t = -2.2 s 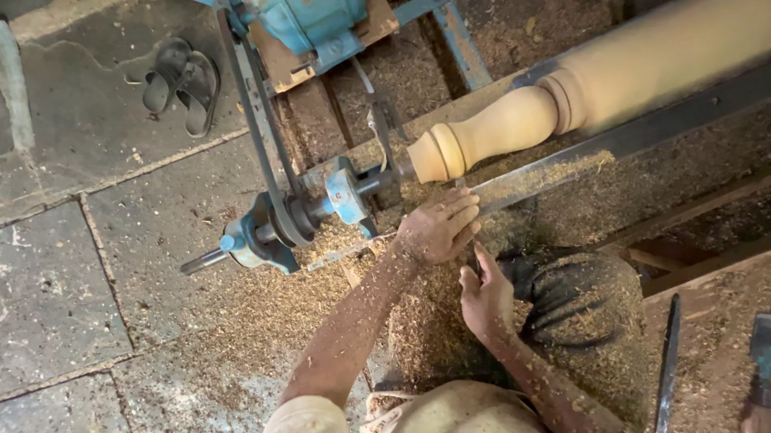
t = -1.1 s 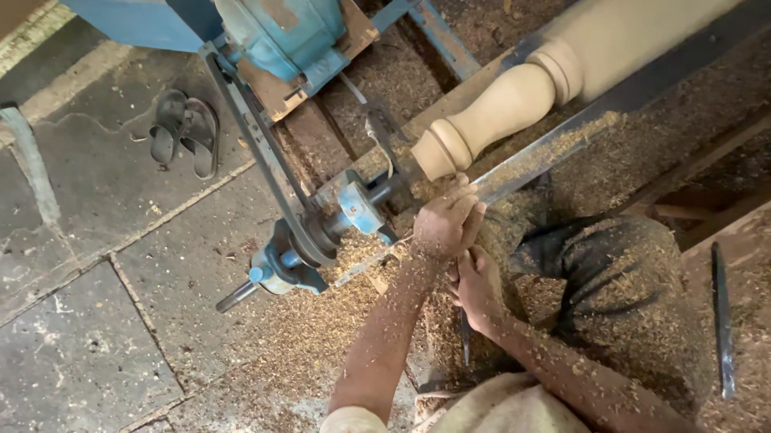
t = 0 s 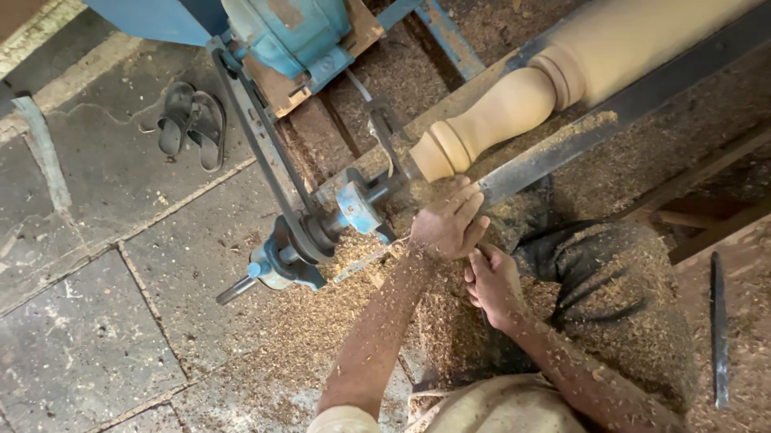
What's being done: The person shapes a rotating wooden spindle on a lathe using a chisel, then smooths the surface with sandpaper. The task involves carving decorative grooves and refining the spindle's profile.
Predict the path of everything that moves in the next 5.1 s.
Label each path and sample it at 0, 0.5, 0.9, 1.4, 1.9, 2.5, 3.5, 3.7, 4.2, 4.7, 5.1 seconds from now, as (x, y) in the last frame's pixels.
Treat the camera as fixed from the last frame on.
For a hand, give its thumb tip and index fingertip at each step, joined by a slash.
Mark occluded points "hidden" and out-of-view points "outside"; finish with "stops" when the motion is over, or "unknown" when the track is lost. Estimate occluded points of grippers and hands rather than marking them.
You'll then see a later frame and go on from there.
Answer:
narrow flat steel chisel: (478, 271) (492, 263) (502, 252) (506, 241) (520, 233) (537, 219) (559, 215) (667, 240) outside (766, 331) (766, 331)
wide blue chisel with wooden handle: outside outside outside outside outside outside outside outside outside outside (745, 281)
left hand: (486, 219)/(478, 194) (487, 226)/(477, 191) (493, 239)/(481, 194) (498, 236)/(487, 190) (496, 238)/(492, 191) (495, 239)/(495, 187) (492, 239)/(496, 191) (484, 230)/(487, 187) (564, 302)/(540, 280) (470, 268)/(445, 232) (612, 228)/(604, 211)
right hand: (473, 251)/(461, 251) (481, 249)/(472, 254) (500, 247)/(488, 252) (515, 243)/(504, 244) (524, 237)/(515, 240) (534, 222)/(525, 228) (555, 216)/(557, 214) (644, 248)/(645, 232) (730, 341)/(747, 329) (741, 331)/(749, 321) (701, 327)/(700, 306)

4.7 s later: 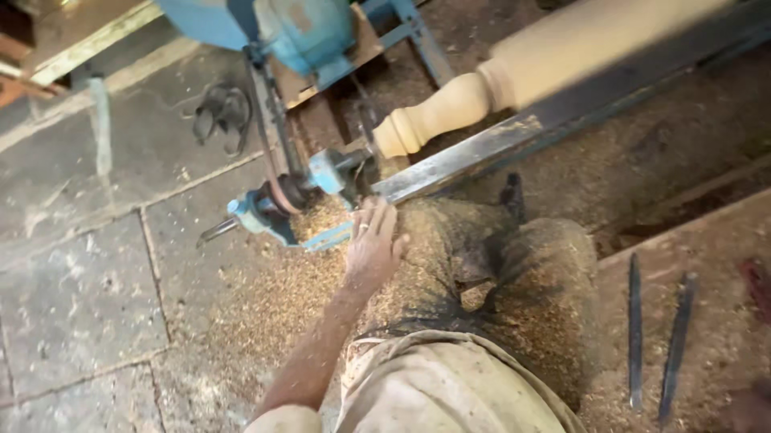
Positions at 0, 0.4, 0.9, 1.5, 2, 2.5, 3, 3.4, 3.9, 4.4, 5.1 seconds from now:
wide blue chisel with wooden handle: (665, 284) (641, 277) (406, 225) (385, 211) (384, 211) (390, 212) (408, 212) (427, 209) (450, 201) (458, 197) (465, 192)
left hand: (409, 235)/(392, 201) (523, 209)/(527, 201) (402, 207)/(421, 181) (403, 202)/(415, 174) (404, 204)/(417, 173) (405, 204)/(416, 174) (419, 202)/(423, 176) (417, 204)/(425, 179) (409, 216)/(427, 183) (410, 218)/(429, 183) (423, 209)/(445, 172)
right hand: (677, 356)/(687, 348) (615, 327)/(620, 311) (400, 250)/(405, 250) (379, 242)/(387, 241) (375, 237)/(384, 237) (379, 242)/(389, 241) (401, 249)/(411, 241) (429, 254)/(435, 245) (467, 250)/(466, 240) (477, 243)/(474, 235) (488, 227)/(492, 204)

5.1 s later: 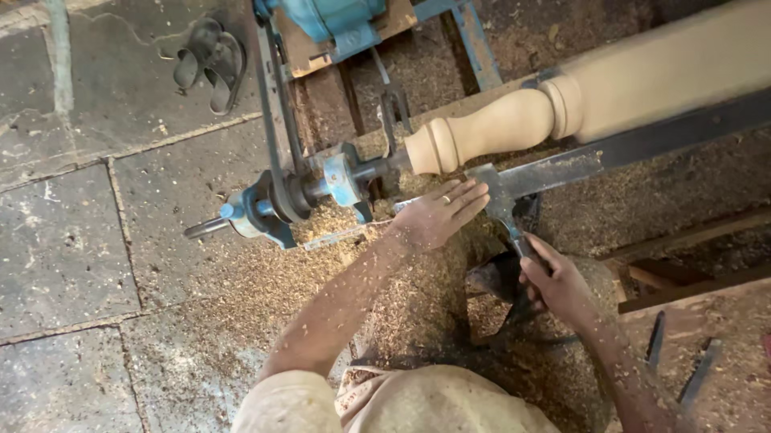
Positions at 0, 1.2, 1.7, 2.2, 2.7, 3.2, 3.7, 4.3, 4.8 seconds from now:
wide blue chisel with wooden handle: (514, 233) (515, 225) (473, 256) (439, 258) (436, 250) (437, 247) (435, 248) (435, 251) (446, 250)
left hand: (453, 230)/(488, 195) (449, 230)/(479, 191) (429, 253)/(436, 229) (425, 239)/(428, 215) (416, 230)/(433, 207) (416, 229)/(433, 204) (414, 230)/(431, 203) (414, 225)/(431, 203) (420, 239)/(431, 209)
right hand: (525, 265)/(530, 235) (522, 256)/(525, 225) (484, 303)/(499, 264) (424, 302)/(440, 263) (422, 286)/(447, 257) (422, 288)/(446, 259) (418, 285)/(438, 250) (420, 290)/(444, 258) (440, 291)/(467, 257)

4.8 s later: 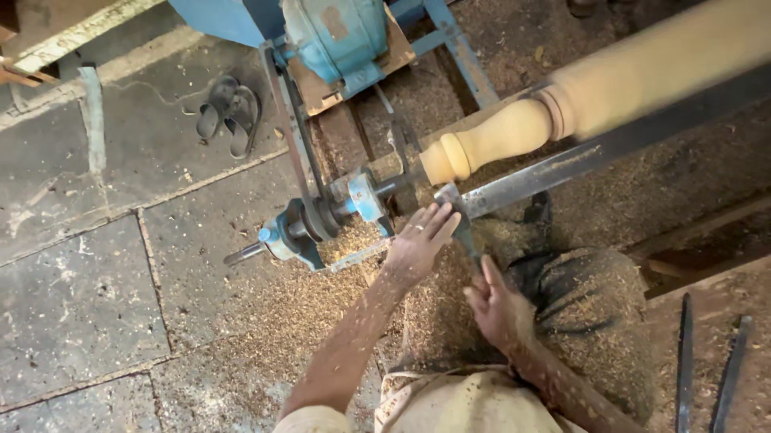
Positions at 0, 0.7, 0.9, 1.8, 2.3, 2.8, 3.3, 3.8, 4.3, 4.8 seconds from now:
wide blue chisel with wooden handle: (471, 250) (660, 281) (568, 249) (544, 192) (545, 190) (541, 198) (522, 215) (510, 230) (496, 240) (489, 248)
left hand: (444, 243)/(451, 214) (587, 269)/(562, 266) (506, 242)/(517, 216) (475, 230)/(497, 195) (469, 226)/(497, 197) (471, 232)/(492, 200) (478, 227)/(478, 196) (477, 221)/(473, 197) (474, 216)/(468, 196) (466, 214)/(462, 195)
right hand: (470, 290)/(491, 254) (640, 327)/(653, 313) (583, 300)/(589, 280) (573, 232)/(556, 204) (574, 226)/(562, 200) (571, 236)/(559, 208) (552, 263)/(547, 229) (525, 278)/(533, 245) (501, 284)/(515, 252) (489, 285)/(504, 256)

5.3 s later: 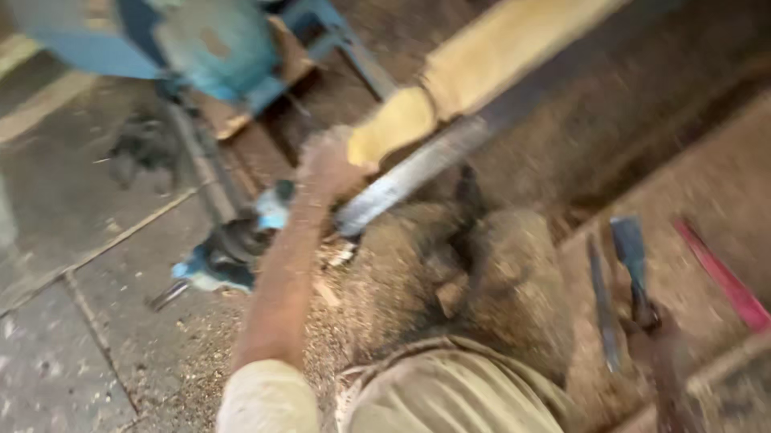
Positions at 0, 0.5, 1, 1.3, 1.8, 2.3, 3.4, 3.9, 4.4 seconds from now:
wide blue chisel with wooden handle: (637, 289) (659, 300) stops
long dark steel gouge: (602, 303) (602, 303) (585, 279) (599, 277) (405, 239) (406, 220) stops
left hand: (375, 169)/(347, 131) (382, 211)/(339, 182) (538, 210)/(545, 195) (551, 280)/(560, 276) (382, 236)/(397, 204) (386, 217)/(388, 189) stops
right hand: (614, 313)/(631, 296) (599, 337)/(597, 342) (581, 310)/(586, 312) (611, 314)/(614, 306) (435, 272)/(433, 250) (443, 253)/(437, 232) stops

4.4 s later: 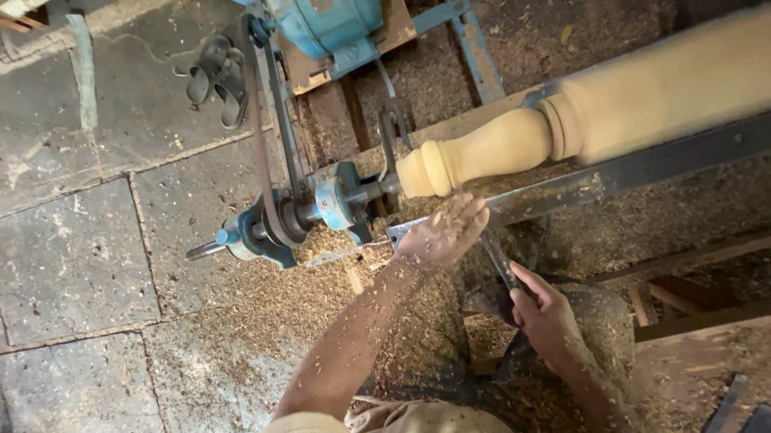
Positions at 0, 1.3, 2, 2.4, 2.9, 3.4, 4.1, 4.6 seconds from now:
long dark steel gouge: (498, 259) (494, 262) (484, 263) (481, 264) (478, 262) (492, 263) (499, 266) (506, 265)
left hand: (463, 236)/(480, 212) (460, 237)/(483, 210) (457, 232)/(482, 210) (460, 233)/(484, 209) (462, 237)/(488, 211) (478, 238)/(498, 219) (486, 237)/(494, 216) (481, 237)/(491, 215)
right hand: (513, 294)/(512, 266) (500, 296)/(502, 269) (486, 294)/(489, 270) (479, 295)/(486, 271) (470, 297)/(477, 272) (491, 298)/(497, 274) (506, 300)/(510, 272) (519, 297)/(519, 268)

